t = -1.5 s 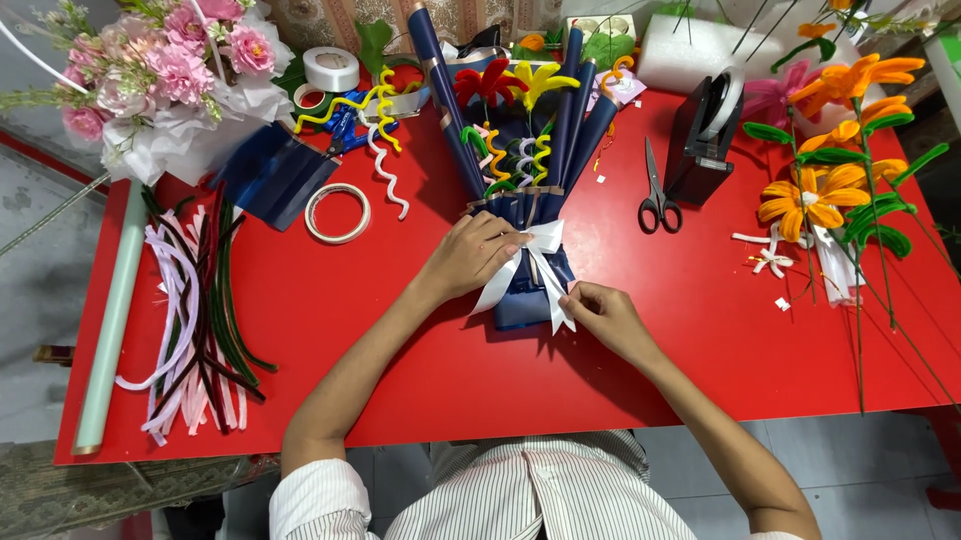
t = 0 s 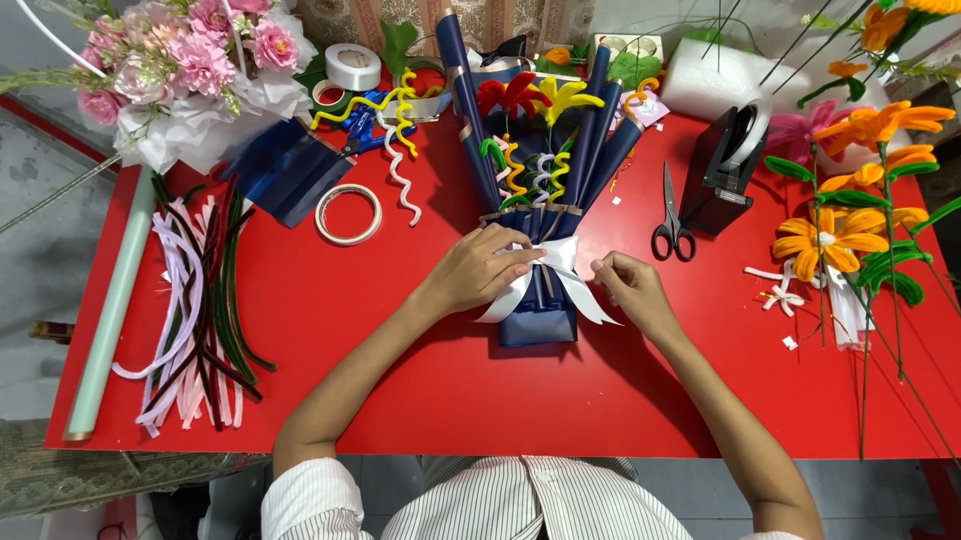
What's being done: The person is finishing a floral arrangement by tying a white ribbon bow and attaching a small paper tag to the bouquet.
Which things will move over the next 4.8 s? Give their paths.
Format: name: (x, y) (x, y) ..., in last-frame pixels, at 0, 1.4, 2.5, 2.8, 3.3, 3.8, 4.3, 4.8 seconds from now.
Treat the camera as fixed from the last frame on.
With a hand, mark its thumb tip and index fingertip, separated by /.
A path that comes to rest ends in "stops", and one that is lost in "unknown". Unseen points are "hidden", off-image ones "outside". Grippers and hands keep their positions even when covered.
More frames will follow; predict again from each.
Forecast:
left hand: (525, 267)/(539, 257) (492, 302)/(504, 282) (492, 262)/(482, 255) (490, 255)/(484, 249) (488, 254)/(477, 240) (488, 246)/(478, 242) (485, 243)/(477, 240) (482, 243)/(469, 237)
right hand: (598, 266)/(596, 283) (559, 275)/(536, 272) (584, 250)/(580, 253) (572, 251)/(572, 258) stops

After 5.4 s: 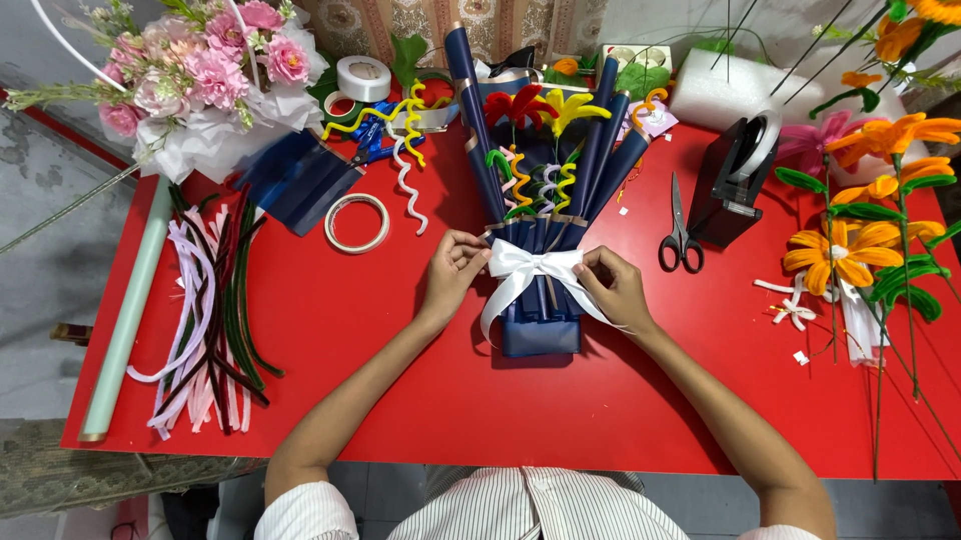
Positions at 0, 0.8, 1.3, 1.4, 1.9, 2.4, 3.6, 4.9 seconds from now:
left hand: (488, 251)/(476, 239) (518, 311)/(523, 287) (506, 311)/(513, 285) (504, 311)/(512, 283) (496, 295)/(506, 269) (492, 296)/(507, 275) (495, 306)/(503, 307) (541, 302)/(545, 271)
right hand: (574, 266)/(577, 270) (579, 268)/(574, 264) (573, 272)/(565, 273) (573, 274)/(566, 275) (568, 285)/(562, 280) (577, 281)/(569, 280) (612, 286)/(600, 282) (596, 332)/(594, 320)

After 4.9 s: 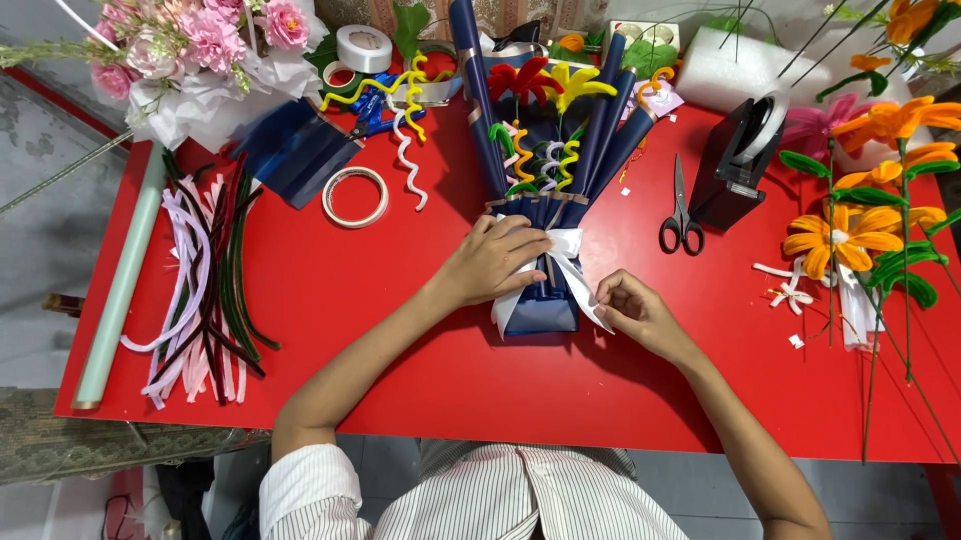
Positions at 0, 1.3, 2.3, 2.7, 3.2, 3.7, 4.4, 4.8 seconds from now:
left hand: (545, 278)/(549, 248) (534, 264)/(535, 241) (526, 253)/(535, 242) (524, 252)/(537, 241) (449, 209)/(480, 172) (424, 186)/(453, 163) stops
right hand: (600, 310)/(597, 298) (574, 243)/(581, 258) (575, 245)/(578, 253) (575, 246)/(578, 256) (581, 242)/(583, 257) (598, 227)/(593, 247) (606, 217)/(601, 221) (723, 82)/(709, 94)

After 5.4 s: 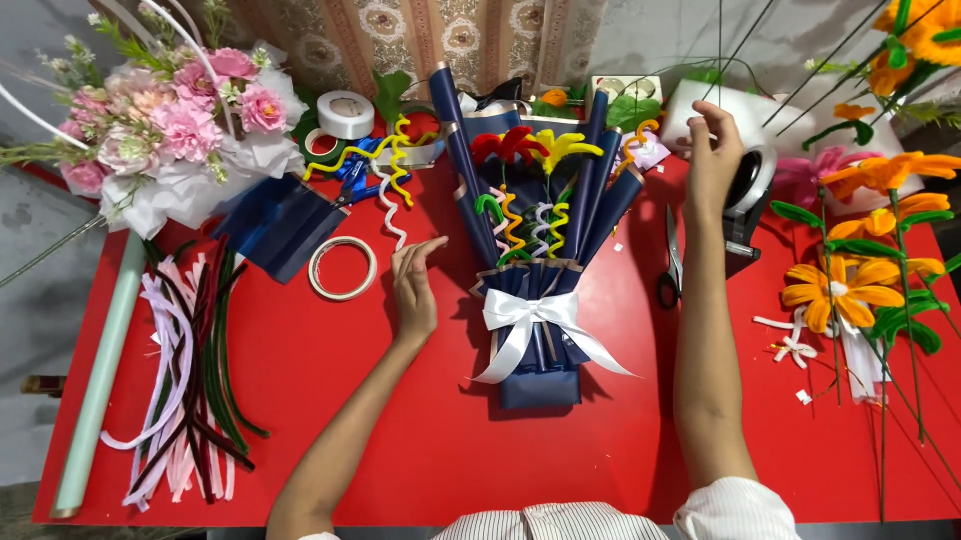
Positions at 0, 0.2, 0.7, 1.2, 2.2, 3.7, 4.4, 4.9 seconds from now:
small paper tag: hidden hidden hidden hidden hidden (591, 318) (614, 307) (627, 287)
left hand: (414, 264)/(445, 240) (414, 264)/(446, 241) (417, 263)/(448, 241) (415, 259)/(449, 240) (415, 268)/(447, 247) (413, 312)/(445, 285) (409, 300)/(445, 277) (404, 297)/(440, 274)
right hand: (696, 119)/(697, 104) (678, 130)/(683, 111) (671, 147)/(683, 122) (641, 164)/(652, 151) (648, 177)/(670, 168) (597, 311)/(613, 303) (617, 301)/(623, 285) (633, 286)/(646, 276)

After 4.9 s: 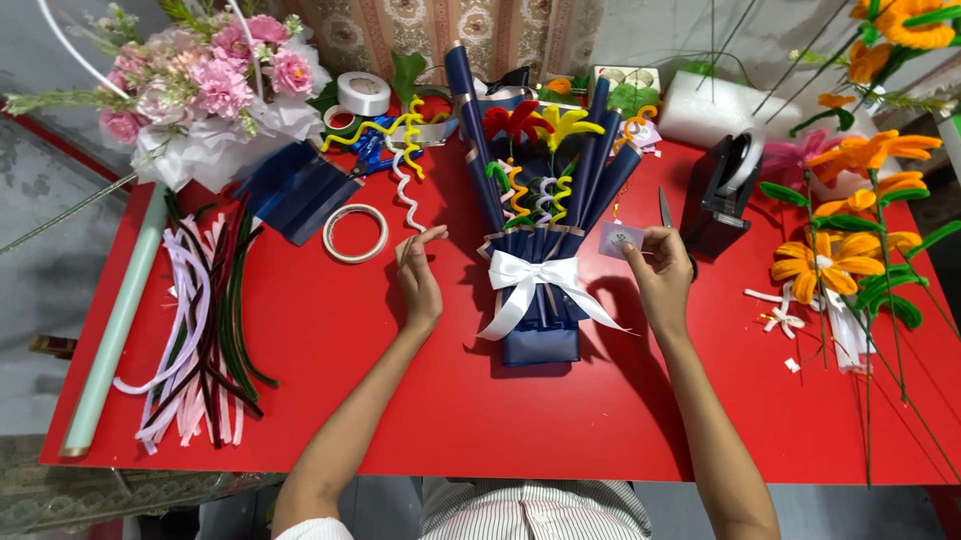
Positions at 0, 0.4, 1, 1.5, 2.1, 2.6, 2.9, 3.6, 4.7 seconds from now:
small paper tag: (620, 240) (580, 255) (431, 328) (430, 296) stops
thin white tape roll: (356, 233) (356, 233) (356, 233) (356, 238) (428, 229) (476, 209) (484, 215) (479, 218) (490, 221)
left hand: (411, 246)/(445, 230) (360, 234)/(384, 214) (363, 272)/(366, 260) (359, 265)/(365, 257) (399, 252)/(407, 238) (435, 238)/(465, 201) (459, 240)/(482, 207) (454, 262)/(460, 235) (476, 254)/(482, 210)
right hand: (626, 245)/(638, 235) (596, 259)/(595, 253) (456, 319)/(454, 327) (442, 308)/(438, 312) (457, 231)/(448, 199) (504, 186)/(496, 169) (501, 208)/(490, 177) (508, 208)/(499, 161) (520, 198)/(510, 179)

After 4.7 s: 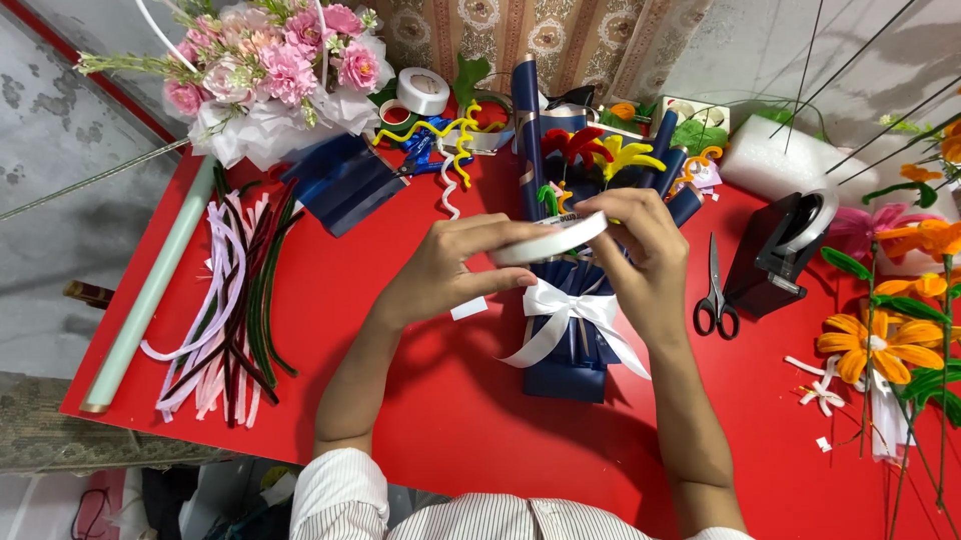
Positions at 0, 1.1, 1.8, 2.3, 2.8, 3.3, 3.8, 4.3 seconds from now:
thin white tape roll: (547, 240) (546, 210) (549, 212) (533, 220) (520, 227) (516, 230) (518, 232) (517, 240)
black-handled scissors: (715, 294) (715, 294) (715, 294) (715, 294) (719, 298) (720, 326) (769, 309) (635, 256)
left hand: (537, 279)/(552, 235) (545, 239)/(561, 205) (555, 255)/(564, 202) (539, 240)/(544, 185) (529, 249)/(521, 198) (521, 264)/(524, 190) (524, 267)/(527, 211) (521, 282)/(530, 225)
right hand: (587, 225)/(581, 204) (583, 229)/(579, 199) (578, 234)/(568, 210) (731, 199)/(735, 157) (717, 330)/(736, 326) (739, 354)/(751, 355) (772, 351)/(783, 328) (677, 300)/(685, 267)

